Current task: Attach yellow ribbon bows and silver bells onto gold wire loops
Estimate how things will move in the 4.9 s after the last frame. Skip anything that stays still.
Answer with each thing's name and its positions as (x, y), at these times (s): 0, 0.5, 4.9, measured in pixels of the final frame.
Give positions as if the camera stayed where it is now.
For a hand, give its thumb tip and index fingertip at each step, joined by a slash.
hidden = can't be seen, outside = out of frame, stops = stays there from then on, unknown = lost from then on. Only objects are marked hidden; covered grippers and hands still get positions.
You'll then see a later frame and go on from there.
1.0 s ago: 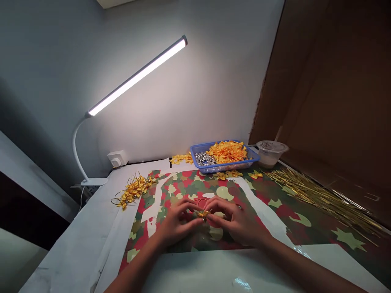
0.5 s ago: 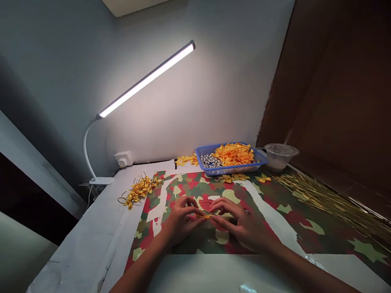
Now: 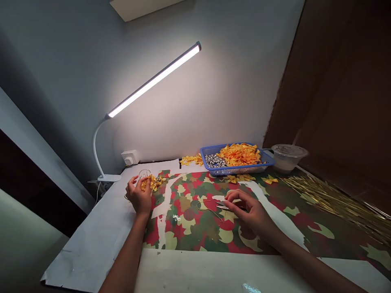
left hand: (149, 180)/(150, 179) (160, 181)/(166, 192) unknown
right hand: (224, 201)/(231, 208) (228, 196)/(244, 222) unknown

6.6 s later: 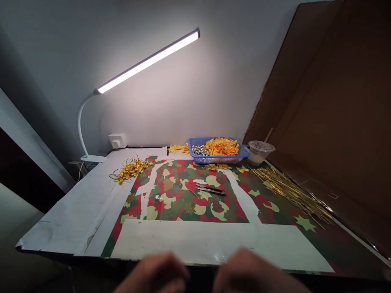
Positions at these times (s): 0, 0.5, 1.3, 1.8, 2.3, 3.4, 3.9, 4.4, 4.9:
left hand: (180, 246)/(183, 240) (181, 178)/(178, 181) (182, 182)/(188, 186) (187, 179)/(182, 188) (183, 173)/(180, 176) (180, 169)/(179, 171) (179, 168)/(176, 171) (184, 175)/(188, 172) (191, 181)/(192, 180)
right hand: (210, 235)/(208, 233) (190, 184)/(191, 184) (193, 175)/(193, 179) (194, 176)/(193, 179) (190, 178)/(190, 178) (190, 181)/(188, 180) (189, 181)/(188, 180) (191, 178)/(191, 174) (190, 178)/(191, 174)

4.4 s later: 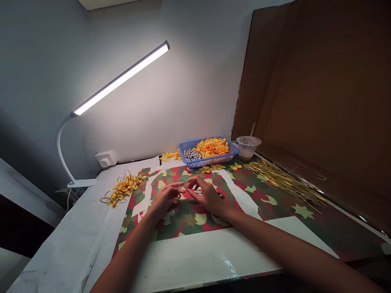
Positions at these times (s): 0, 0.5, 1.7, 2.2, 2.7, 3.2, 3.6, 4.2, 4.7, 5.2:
left hand: (180, 187)/(184, 183) (188, 193)/(189, 191) (176, 182)/(174, 182) (172, 181)/(172, 178) (186, 193)/(189, 194) (185, 189)/(185, 194) (183, 188)/(182, 193) (179, 187)/(177, 190) (178, 187)/(176, 189) (175, 185)/(173, 185)
right hand: (188, 189)/(187, 185) (187, 190)/(187, 184) (184, 191)/(185, 195) (184, 189)/(186, 194) (188, 189)/(189, 193) (190, 185)/(191, 190) (193, 181)/(193, 185) (191, 183)/(193, 187) (184, 198)/(182, 198) (183, 195)/(183, 206)

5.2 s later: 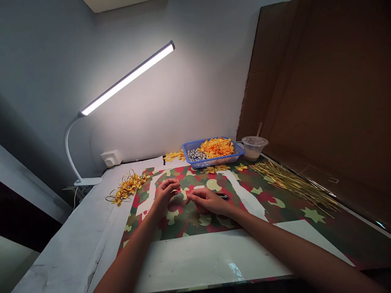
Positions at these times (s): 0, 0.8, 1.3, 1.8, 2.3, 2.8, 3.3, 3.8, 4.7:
left hand: (179, 184)/(177, 185) (185, 188)/(180, 181) (183, 185)/(179, 179) (180, 183)/(175, 178) (179, 182)/(175, 178) (186, 186)/(178, 181) (182, 182)/(173, 178) (181, 182)/(172, 177) (190, 188)/(181, 180)
right hand: (188, 195)/(187, 205) (189, 191)/(191, 201) (190, 191)/(190, 201) (189, 191)/(190, 201) (188, 192)/(190, 203) (189, 192)/(188, 189) (190, 192)/(189, 198) (190, 193)/(188, 198) (193, 185)/(190, 184)

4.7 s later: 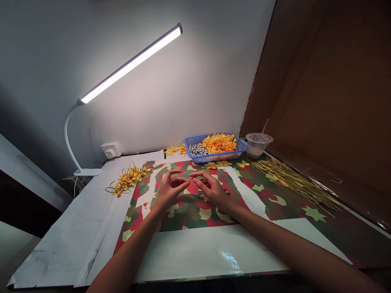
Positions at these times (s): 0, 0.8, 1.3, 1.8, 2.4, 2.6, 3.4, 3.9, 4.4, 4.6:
right hand: (194, 179)/(190, 178) (192, 182)/(193, 185) stops

